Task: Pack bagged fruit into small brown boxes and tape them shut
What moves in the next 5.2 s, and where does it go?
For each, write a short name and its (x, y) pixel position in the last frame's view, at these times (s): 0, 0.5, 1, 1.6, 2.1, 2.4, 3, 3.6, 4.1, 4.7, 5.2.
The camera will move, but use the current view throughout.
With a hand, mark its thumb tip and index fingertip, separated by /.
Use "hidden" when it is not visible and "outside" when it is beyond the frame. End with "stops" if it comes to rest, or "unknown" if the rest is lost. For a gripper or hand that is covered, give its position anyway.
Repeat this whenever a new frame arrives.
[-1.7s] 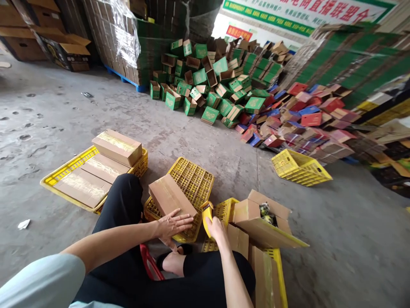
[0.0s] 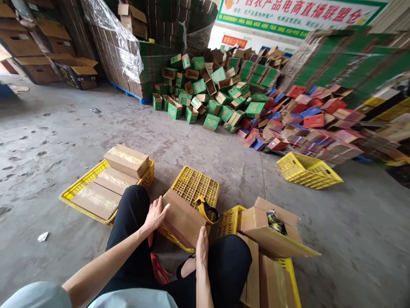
left hand: (167, 205)/(165, 197) (170, 220)/(165, 206) (172, 238)/(179, 219) (171, 239)/(179, 218) (167, 237)/(177, 217) (172, 228)/(183, 210) (165, 225)/(176, 207) (173, 244)/(183, 223) (178, 227)/(179, 212) (175, 228)/(173, 212) (176, 234)/(176, 215)
right hand: (202, 226)/(201, 225) (209, 228)/(210, 228) (176, 236)/(181, 224) (177, 236)/(182, 225) (181, 241)/(187, 229) (178, 228)/(181, 215) (193, 233)/(204, 225) (179, 240)/(187, 227) (176, 233)/(184, 220) (182, 237)/(192, 225) (180, 237)/(187, 224)

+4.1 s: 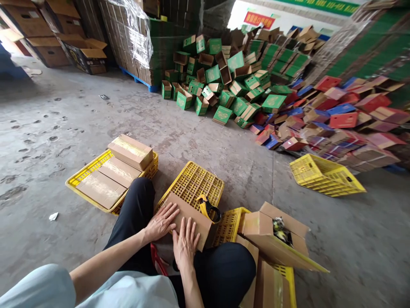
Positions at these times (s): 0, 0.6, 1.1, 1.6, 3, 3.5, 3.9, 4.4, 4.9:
small brown cardboard box: (186, 221) (186, 219) (186, 219) (184, 220) (185, 221) (186, 215) (198, 226) (202, 230) (201, 230)
left hand: (176, 225)/(179, 210) (174, 226)/(173, 210) (174, 232)/(176, 212) (183, 219)/(184, 209) (167, 223)/(168, 207) (178, 212)/(180, 198) (203, 268)/(213, 241) (193, 268)/(201, 231) (189, 263)/(196, 226)
right hand: (175, 231)/(184, 219) (181, 235)/(191, 225) (179, 235)/(187, 222) (175, 223)/(178, 211) (191, 247)/(202, 238) (199, 236)/(203, 229) unknown

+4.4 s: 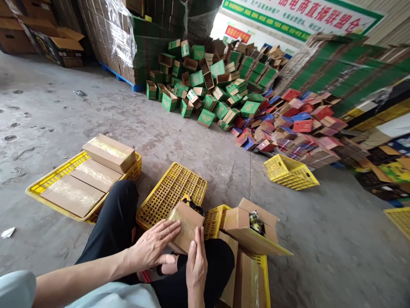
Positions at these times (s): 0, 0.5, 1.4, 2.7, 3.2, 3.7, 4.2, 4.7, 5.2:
small brown cardboard box: (184, 228) (184, 227) (185, 228) (183, 231) (187, 236) (169, 226) (171, 222) stops
left hand: (175, 266)/(183, 228) (172, 262)/(179, 224) (167, 239)/(176, 211) (167, 258)/(180, 234) (168, 215)/(171, 222) (149, 201)/(151, 206) (154, 219)/(153, 208) (161, 228)/(160, 208) (162, 230)/(161, 210)
right hand: (194, 243)/(198, 228) (173, 252)/(185, 234) (170, 233)/(175, 215) (177, 257)/(187, 239) (201, 256)/(206, 244) (195, 244)/(194, 237) (187, 233)/(195, 223) (176, 234)/(188, 224) (176, 233)/(186, 222)

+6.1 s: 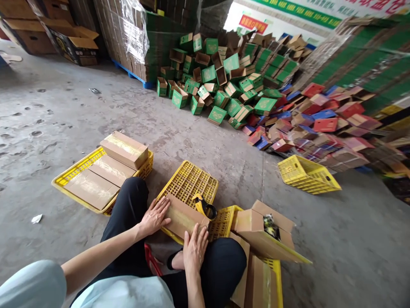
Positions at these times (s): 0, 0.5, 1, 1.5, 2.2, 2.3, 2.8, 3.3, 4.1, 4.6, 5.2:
left hand: (170, 218)/(171, 203) (170, 219)/(176, 209) (166, 235)/(167, 216) (165, 237)/(173, 222) (158, 237)/(167, 218) (162, 238)/(171, 219) (170, 228)/(178, 212) (168, 229)/(175, 207) (174, 234)/(177, 208) (162, 231)/(172, 213) (160, 234)/(165, 215)
right hand: (187, 232)/(197, 224) (183, 228)/(189, 217) (183, 233)/(195, 224) (169, 236)/(171, 221) (180, 244)/(189, 235) (175, 240)/(183, 230) (176, 224)/(180, 213) (194, 229)/(197, 221) (192, 228)/(199, 222) (182, 232)/(188, 222) (164, 210)/(169, 202)

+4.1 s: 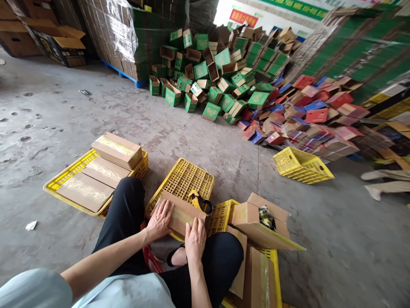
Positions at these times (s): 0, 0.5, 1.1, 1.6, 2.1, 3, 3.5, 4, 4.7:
left hand: (171, 231)/(173, 205) (159, 229)/(168, 210) (157, 232)/(161, 213) (153, 232)/(159, 212) (153, 233)/(160, 211) (155, 236)/(162, 212) (158, 231)/(165, 215) (171, 222)/(173, 207) (164, 211)/(161, 198)
right hand: (188, 224)/(195, 218) (179, 228)/(185, 219) (159, 208)/(164, 200) (173, 230)/(180, 218) (196, 228)/(200, 223) (178, 241)/(188, 231) (175, 233)/(181, 222) (182, 232)/(190, 223) (185, 228)/(193, 220)

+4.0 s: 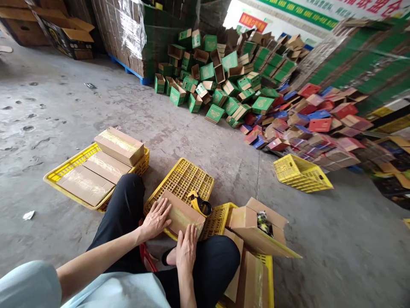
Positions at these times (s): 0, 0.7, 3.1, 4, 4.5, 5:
small brown cardboard box: (181, 216) (180, 216) (188, 220) (191, 218) (191, 218) (189, 222)
left hand: (169, 220)/(172, 206) (163, 210)/(160, 196) (194, 257)/(203, 228) (173, 231)/(183, 211) (171, 232)/(184, 211) (177, 241)/(185, 208)

